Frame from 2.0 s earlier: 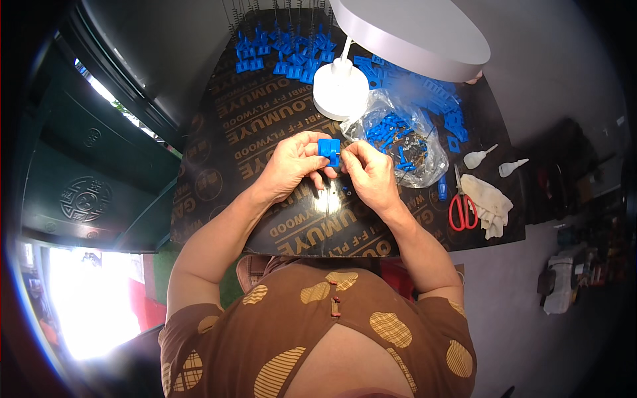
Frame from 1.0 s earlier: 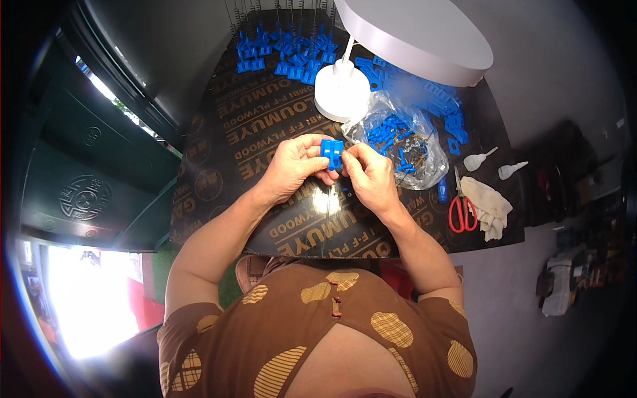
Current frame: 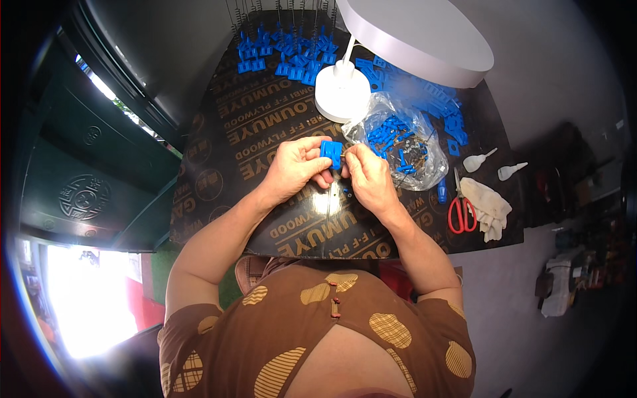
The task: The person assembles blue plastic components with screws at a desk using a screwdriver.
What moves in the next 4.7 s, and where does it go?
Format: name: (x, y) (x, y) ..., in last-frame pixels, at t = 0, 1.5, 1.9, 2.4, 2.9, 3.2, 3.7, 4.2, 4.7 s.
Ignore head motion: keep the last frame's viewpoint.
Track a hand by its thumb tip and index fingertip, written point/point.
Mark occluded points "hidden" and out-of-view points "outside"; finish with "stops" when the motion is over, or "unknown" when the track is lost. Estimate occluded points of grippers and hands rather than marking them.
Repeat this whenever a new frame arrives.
blue plastic clip assembly: (331, 154) (329, 152) (335, 154) (338, 153) (340, 158) (342, 163) (339, 163) (338, 159) (333, 155)
left hand: (329, 162)/(331, 140) (328, 158)/(326, 138) (330, 155)/(336, 145) (334, 158)/(339, 150) (336, 171)/(340, 152) (335, 178)/(339, 152) (336, 176)/(338, 147) (333, 165)/(338, 148) (328, 162)/(333, 140)
right hand: (348, 154)/(347, 159) (340, 162)/(342, 156) (338, 165)/(347, 159) (344, 163)/(351, 163) (340, 167)/(351, 168) (344, 167)/(355, 173) (346, 165)/(353, 172) (351, 164)/(351, 166) (347, 159)/(344, 162)

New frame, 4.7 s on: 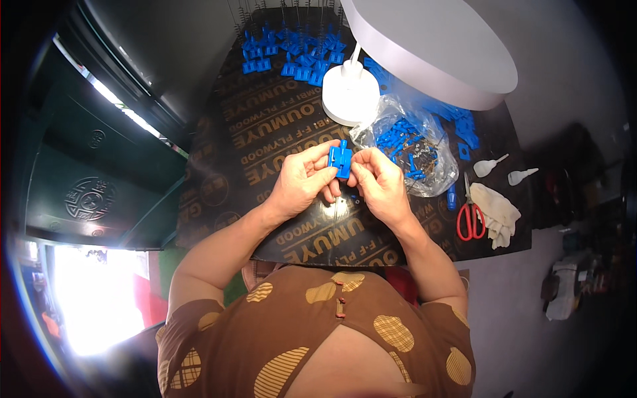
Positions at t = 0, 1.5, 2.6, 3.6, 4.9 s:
blue plastic clip assembly: (340, 161) (341, 164) (345, 163) (368, 144) (365, 148)
left hand: (336, 169)/(341, 145) (332, 164)/(336, 143) (329, 156)/(335, 141) (351, 204)/(356, 200) (354, 204)/(351, 204)
right hand: (355, 165)/(352, 168) (352, 165)/(342, 151) (355, 154)/(345, 154) (378, 138)/(367, 136) (375, 139)/(366, 142)

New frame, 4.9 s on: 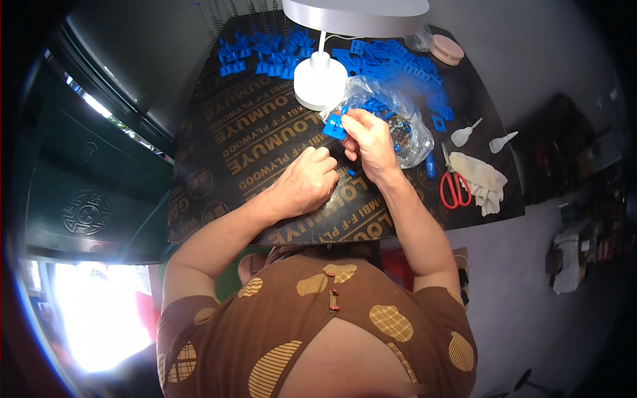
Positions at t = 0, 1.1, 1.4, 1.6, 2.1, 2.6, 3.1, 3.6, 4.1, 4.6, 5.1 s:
blue plastic clip assembly: (335, 126) (336, 127) (336, 127) (332, 130) (317, 144) (317, 144) (317, 141) (317, 140) stops
left hand: (333, 183)/(329, 183) (332, 183)/(328, 183) (327, 169)/(329, 168) (301, 138)/(302, 138) (303, 133)/(307, 136) (305, 135)/(309, 137) (303, 133)/(307, 134) (304, 135)/(308, 133) (304, 136)/(307, 132) stops
right hand: (343, 116)/(337, 121) (344, 116)/(338, 121) (343, 117)/(338, 120) (339, 121)/(333, 124) (324, 134)/(320, 133) (323, 135)/(319, 132) (326, 136)/(318, 131) (326, 136)/(319, 129) stops

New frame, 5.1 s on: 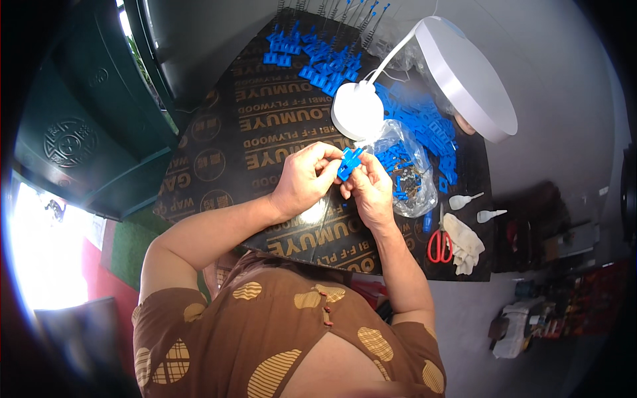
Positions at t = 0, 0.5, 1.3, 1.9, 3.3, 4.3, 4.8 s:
blue plastic clip assembly: (348, 164) (349, 162) (349, 160) (344, 159) (344, 158) (360, 159) (363, 156)
left hand: (337, 163)/(341, 157) (337, 167)/(341, 157) (335, 167)/(340, 154) (333, 163)/(337, 153) (334, 163)/(336, 149) (331, 162)/(334, 158) (335, 184)/(335, 184)
right hand: (353, 167)/(349, 152) (352, 169)/(353, 153) (353, 167)/(353, 152) (350, 168)/(350, 153) (346, 170)/(348, 151) (373, 155)/(365, 160) (375, 154)/(368, 160)

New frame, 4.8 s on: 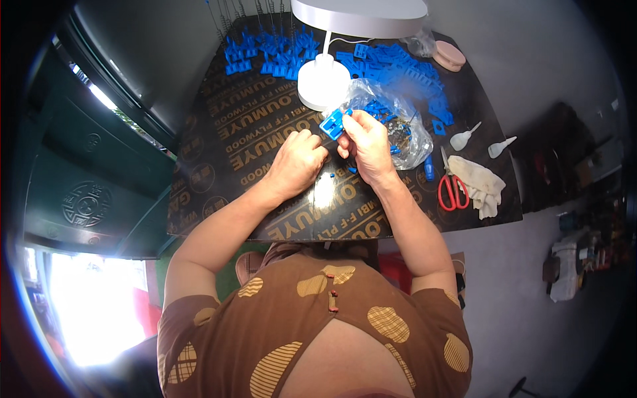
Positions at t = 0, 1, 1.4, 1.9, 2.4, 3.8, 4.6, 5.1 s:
blue plastic clip assembly: (334, 123) (332, 128) (323, 136) stops
small black round piece: (322, 152) (316, 140) (309, 134) hidden hidden hidden hidden hidden
left hand: (321, 159)/(321, 159) (311, 147)/(309, 145) (304, 129)/(307, 128) (305, 129)/(308, 130) (303, 128)/(306, 128) (304, 132)/(308, 131) (307, 137)/(307, 134) (306, 137)/(306, 134)
right hand: (345, 117)/(342, 125) (342, 120)/(337, 126) (333, 128)/(329, 131) (325, 135)/(317, 135) (323, 141)/(315, 130) (323, 144)/(317, 127) stops

